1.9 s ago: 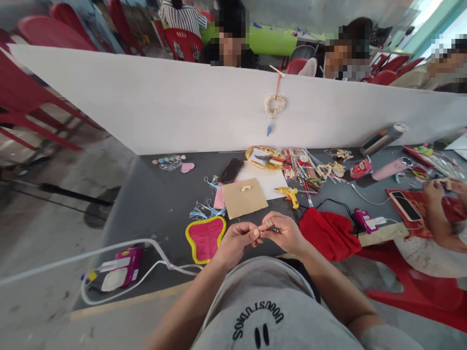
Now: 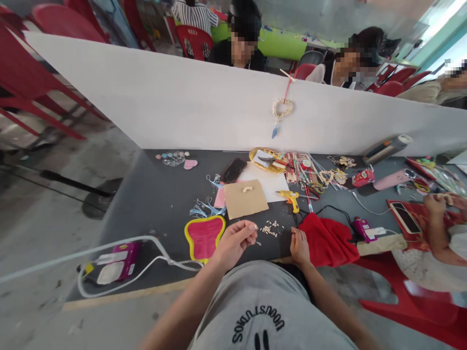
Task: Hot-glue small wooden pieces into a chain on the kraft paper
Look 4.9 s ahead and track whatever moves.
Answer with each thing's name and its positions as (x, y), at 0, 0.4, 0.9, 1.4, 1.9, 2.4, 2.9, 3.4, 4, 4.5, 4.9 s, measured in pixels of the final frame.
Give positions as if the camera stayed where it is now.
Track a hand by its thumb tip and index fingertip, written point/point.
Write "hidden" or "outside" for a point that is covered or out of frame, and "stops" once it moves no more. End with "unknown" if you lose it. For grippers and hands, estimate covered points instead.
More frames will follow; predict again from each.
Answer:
short chain of glued wooden pieces: (255, 227) (252, 217) (251, 233) (250, 229) (253, 228) (252, 233) (255, 233) (255, 239) (259, 237) (260, 233) (259, 234)
left hand: (255, 225)/(254, 231) (254, 220)/(254, 224) (252, 235)/(251, 240) (250, 230)/(248, 237) (253, 228)/(251, 235) (254, 234)/(250, 242) (256, 236)/(255, 241) (256, 244)/(254, 248) (259, 242)/(258, 244) (258, 236)/(258, 237) (258, 236)/(259, 236)
right hand: (293, 234)/(290, 229) (291, 233)/(287, 231) (257, 241)/(253, 229) (251, 233)/(245, 228) (254, 233)/(248, 226) (254, 236)/(248, 232) (255, 237)/(252, 236) (256, 245)/(252, 243) (260, 242)/(256, 241) (259, 237)/(255, 237) (259, 238)/(255, 237)

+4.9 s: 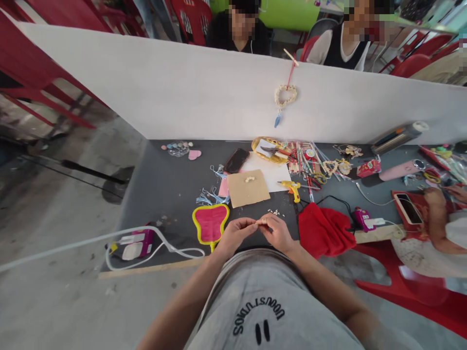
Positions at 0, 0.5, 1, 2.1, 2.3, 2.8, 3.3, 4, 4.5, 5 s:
yellow hot glue gun: (292, 187) (292, 186) (298, 186) (276, 221) (275, 222) (276, 221) (278, 222) (287, 196) (289, 187) (289, 187)
short chain of glued wooden pieces: (259, 223) (248, 219) (247, 216) (241, 214) (242, 214) (244, 214) (244, 211) (247, 213) stops
left hand: (258, 225)/(259, 225) (247, 217)/(248, 219) (246, 218)/(248, 218) (241, 216)/(243, 218) (241, 217)/(244, 218) (243, 217)/(245, 218) (244, 213)/(245, 216) (247, 215)/(249, 216) stops
right hand: (259, 227)/(255, 225) (292, 191)/(295, 188) (293, 193)/(295, 190) (279, 231)/(274, 227) (279, 231)/(275, 227) stops

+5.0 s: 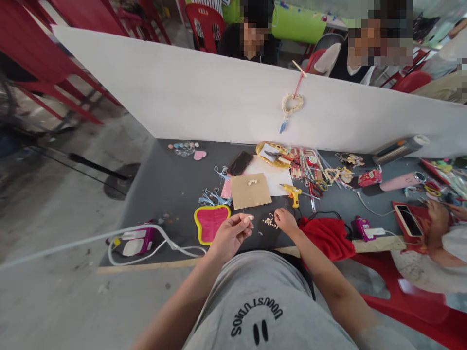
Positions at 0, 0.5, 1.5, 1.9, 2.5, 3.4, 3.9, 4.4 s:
short chain of glued wooden pieces: (250, 217) (250, 218) (252, 221) (253, 226) (254, 223) (253, 227) stops
small wooden piece: hidden (278, 216) (256, 222) (255, 227) (256, 224) hidden hidden hidden
left hand: (250, 219)/(252, 220) (250, 220)/(251, 220) (252, 223)/(252, 222) (253, 228)/(253, 228) (251, 224)/(253, 228) (251, 226)/(251, 231) (253, 225)/(254, 229) (253, 226)/(253, 233)
right hand: (272, 217)/(273, 212) (277, 216)/(277, 210) (257, 223)/(256, 224) (257, 227)/(256, 228) (258, 227)/(257, 226) (258, 232)/(254, 220) (256, 229)/(254, 224) (255, 232)/(254, 227)

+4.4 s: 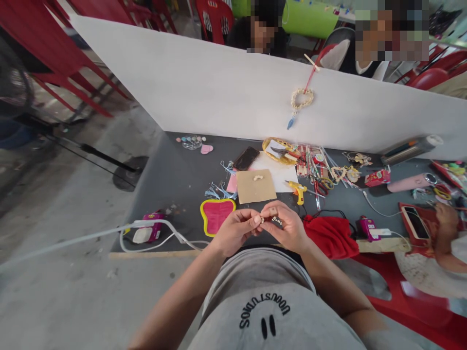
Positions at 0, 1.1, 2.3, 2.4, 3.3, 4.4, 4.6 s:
yellow hot glue gun: (298, 189) (298, 189) (298, 189) (298, 189) (299, 189) (291, 218) (290, 221)
short chain of glued wooden pieces: (261, 220) (262, 217) (261, 214) (260, 212) (255, 212) (248, 209) (248, 210)
left hand: (261, 218)/(260, 225) (263, 217)/(262, 220) (260, 217)/(259, 221) (260, 215)/(259, 219) (255, 211)/(255, 217) (247, 211)/(248, 216) (248, 212)/(248, 217)
right hand: (262, 224)/(261, 219) (264, 221)/(260, 214) (263, 219)/(256, 214) (262, 220)/(257, 210) (303, 193)/(306, 191) (297, 229)/(289, 214) (294, 231)/(287, 216)

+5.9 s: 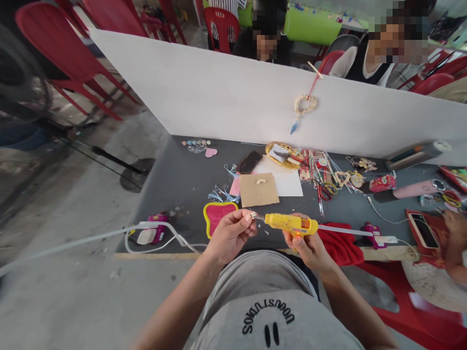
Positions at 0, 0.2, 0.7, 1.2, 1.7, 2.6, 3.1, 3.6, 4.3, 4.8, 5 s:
yellow hot glue gun: (292, 225) (292, 225) (291, 224) (297, 213) (308, 183) (301, 187) stops
short chain of glued wooden pieces: (253, 214) (254, 213) (254, 212) (254, 208) (254, 209) (256, 214) (257, 217) (260, 222) (262, 223) (264, 229) (266, 226)
small wooden piece: hidden hidden hidden hidden hidden (283, 217) (267, 229) (262, 225) hidden hidden hidden
left hand: (253, 216)/(252, 222) (253, 215)/(253, 221) (254, 214)/(254, 220) (254, 210)/(254, 215) (254, 209)/(252, 216) (255, 215)/(253, 221) (257, 217)/(259, 221) (260, 222)/(260, 225) (261, 222)/(259, 229) (264, 229)/(259, 237) (262, 225)/(261, 231)

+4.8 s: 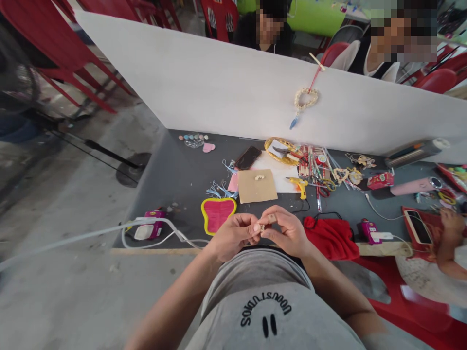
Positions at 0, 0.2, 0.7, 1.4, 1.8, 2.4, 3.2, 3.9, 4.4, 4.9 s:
yellow hot glue gun: (300, 184) (300, 184) (300, 184) (300, 184) (300, 184) (300, 184) (304, 181) (286, 221) (286, 221) (289, 221)
short chain of glued wooden pieces: (261, 227) (264, 223) (260, 225) (261, 227) (261, 225) (260, 217) (254, 214) (246, 215) (250, 218) (252, 218)
left hand: (262, 226)/(257, 234) (260, 222)/(259, 228) (260, 221)/(257, 229) (261, 225)/(256, 233) (262, 228)/(258, 233) (259, 216)/(257, 221) (252, 215)/(254, 217) (246, 216)/(246, 220) (249, 218)/(250, 221) (251, 218)/(252, 221)
right hand: (262, 234)/(258, 226) (265, 230)/(261, 222) (259, 233)/(257, 222) (259, 234)/(257, 226) (261, 234)/(257, 227) (299, 200)/(298, 197) (302, 185)/(302, 185) (296, 229)/(292, 215) stops

